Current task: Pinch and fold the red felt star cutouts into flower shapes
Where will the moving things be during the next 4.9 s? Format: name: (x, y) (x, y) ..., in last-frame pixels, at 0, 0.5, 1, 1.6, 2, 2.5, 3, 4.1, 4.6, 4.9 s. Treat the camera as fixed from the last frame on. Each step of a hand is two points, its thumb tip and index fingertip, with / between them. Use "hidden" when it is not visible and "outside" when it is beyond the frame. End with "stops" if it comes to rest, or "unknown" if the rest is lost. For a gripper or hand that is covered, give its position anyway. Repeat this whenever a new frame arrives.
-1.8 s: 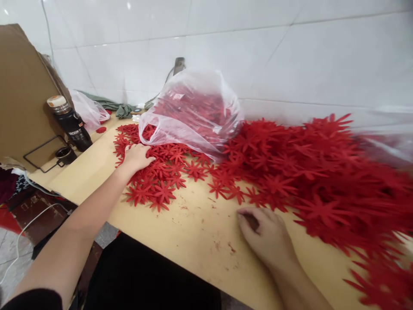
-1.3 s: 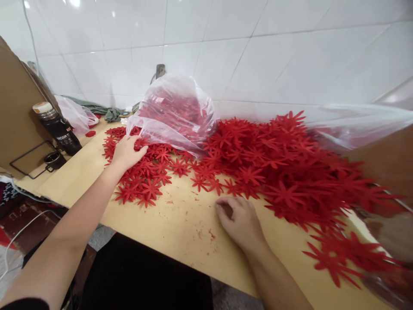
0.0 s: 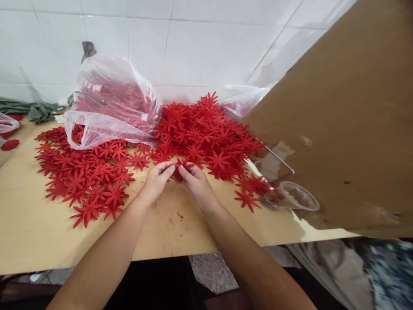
stack of red felt star cutouts: (177, 171) (172, 166) (175, 168) (165, 165) (173, 164) (172, 165) (180, 165) (178, 166) (185, 166) (169, 163)
red felt star cutout: hidden hidden hidden hidden hidden hidden (318, 180) (300, 192) (218, 170) (172, 159)
left hand: (176, 169)/(179, 164) (168, 162)/(166, 162) (171, 165)/(170, 164) (163, 162)/(163, 161) (172, 163)/(169, 161) (170, 162)/(170, 162) (181, 169)/(183, 168) (180, 177)/(183, 174) (186, 173)/(187, 170) (167, 158)/(171, 158)
right hand: (178, 167)/(178, 169) (271, 178)/(272, 179) unknown

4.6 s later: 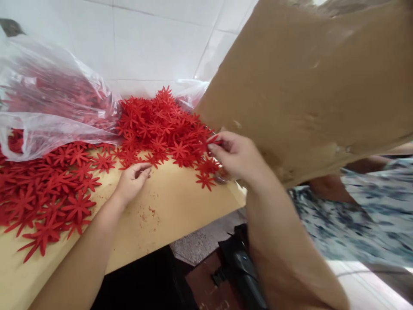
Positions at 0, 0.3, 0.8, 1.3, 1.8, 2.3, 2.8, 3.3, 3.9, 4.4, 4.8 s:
stack of red felt star cutouts: (146, 164) (131, 164) (138, 160) (135, 169) (116, 178) (110, 174) (103, 176) (113, 174) (125, 167) (123, 166) (124, 164)
red felt star cutout: (176, 162) (134, 158) hidden hidden hidden hidden hidden hidden hidden hidden hidden
left hand: (149, 170)/(152, 166) (128, 159)/(134, 157) (139, 163)/(142, 167) (134, 161)/(139, 154) (103, 161)/(121, 148) (96, 159)/(119, 148) (93, 159)/(115, 148) (100, 155)/(125, 150) (124, 165)/(127, 161) (117, 159)/(120, 163) (117, 162)/(118, 161)

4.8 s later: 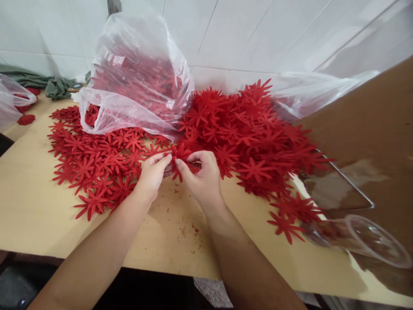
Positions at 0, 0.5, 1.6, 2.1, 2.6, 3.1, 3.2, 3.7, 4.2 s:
left hand: (172, 156)/(175, 155) (176, 157)/(181, 154) (174, 157)/(175, 155) (166, 155)/(165, 154) (174, 158)/(171, 156) (175, 157)/(173, 158) (178, 158)/(176, 160) (177, 156)/(175, 160) (193, 166)/(190, 159)
right hand: (179, 160)/(189, 161) (186, 155)/(188, 162) (181, 161)/(181, 161) (186, 159)/(187, 160) (230, 142)/(251, 133) (177, 162)/(178, 161) (186, 159)/(186, 159) (194, 155)/(206, 136) (195, 150)/(187, 156)

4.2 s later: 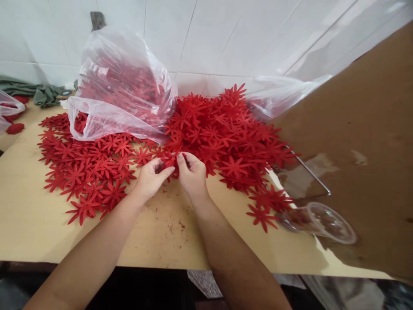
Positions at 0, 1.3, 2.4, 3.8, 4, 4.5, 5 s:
left hand: (176, 169)/(174, 162) (167, 163)/(167, 162) (169, 165)/(169, 161) (169, 165)/(165, 165) (166, 162)/(164, 162) stops
right hand: (178, 154)/(172, 158) (187, 153)/(191, 153) (199, 147)/(203, 145) (188, 152)/(193, 146) (168, 163)/(170, 163) (196, 146)/(198, 154) (206, 142)/(203, 157)

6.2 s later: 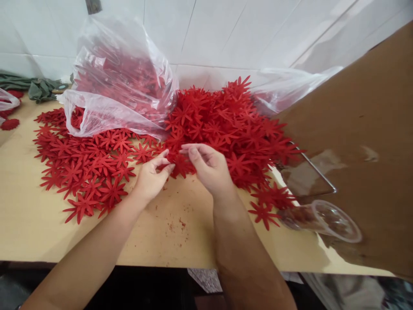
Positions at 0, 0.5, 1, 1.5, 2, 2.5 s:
stack of red felt star cutouts: (179, 162) (174, 160) (173, 160) (175, 164) (168, 169) (168, 169)
red felt star cutout: hidden hidden (175, 151) (199, 145) hidden hidden
left hand: (173, 166)/(174, 168) (168, 160)/(169, 163) (173, 165)/(171, 160) (169, 165)/(168, 163) (167, 160)/(163, 164) (164, 155)/(157, 164)
right hand: (188, 149)/(183, 148) (178, 152)/(181, 160) (175, 151)/(177, 167) (201, 143)/(197, 151) (169, 161)/(171, 160) (165, 167)/(164, 155)

